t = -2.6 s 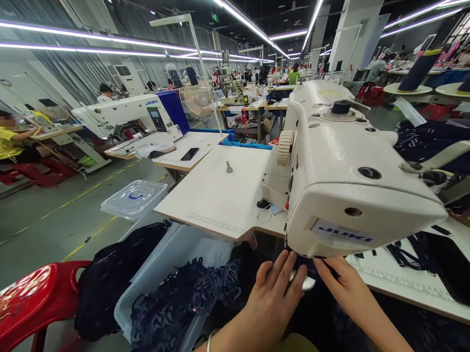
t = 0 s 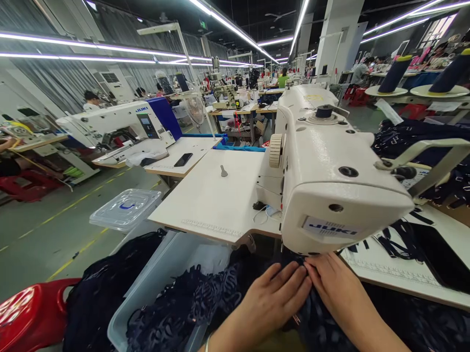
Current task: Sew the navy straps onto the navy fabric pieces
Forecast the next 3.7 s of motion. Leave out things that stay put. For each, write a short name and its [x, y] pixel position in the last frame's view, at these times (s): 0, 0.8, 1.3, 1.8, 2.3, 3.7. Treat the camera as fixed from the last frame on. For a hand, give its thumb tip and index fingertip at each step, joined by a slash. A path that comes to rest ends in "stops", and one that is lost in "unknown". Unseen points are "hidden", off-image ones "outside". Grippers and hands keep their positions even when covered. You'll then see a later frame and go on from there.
navy patterned fabric piece: [314, 318] [311, 300] [308, 295] [314, 290] [318, 294] [316, 300]
navy strap: hidden hidden hidden [339, 249] [339, 249] [314, 260]
left hand: [293, 297]/[308, 286] [284, 284]/[298, 265] [284, 282]/[296, 263] [272, 276]/[299, 261] [278, 284]/[297, 269] [297, 295]/[308, 282]
right hand: [311, 265]/[307, 269] [312, 252]/[313, 260] [311, 250]/[308, 254] [348, 227]/[345, 231] [344, 223]/[350, 224] [316, 252]/[315, 258]

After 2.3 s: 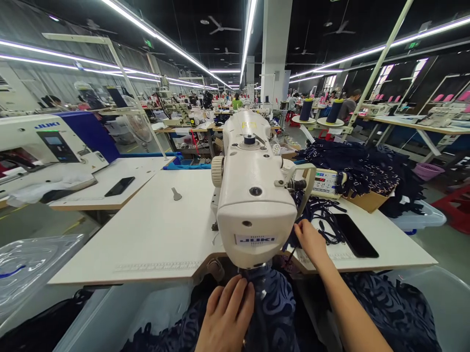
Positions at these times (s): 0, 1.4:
navy strap: [293, 251] [270, 271]
left hand: [237, 310]/[254, 286] [254, 316]/[264, 296]
right hand: [293, 226]/[298, 226] [269, 263]/[271, 268]

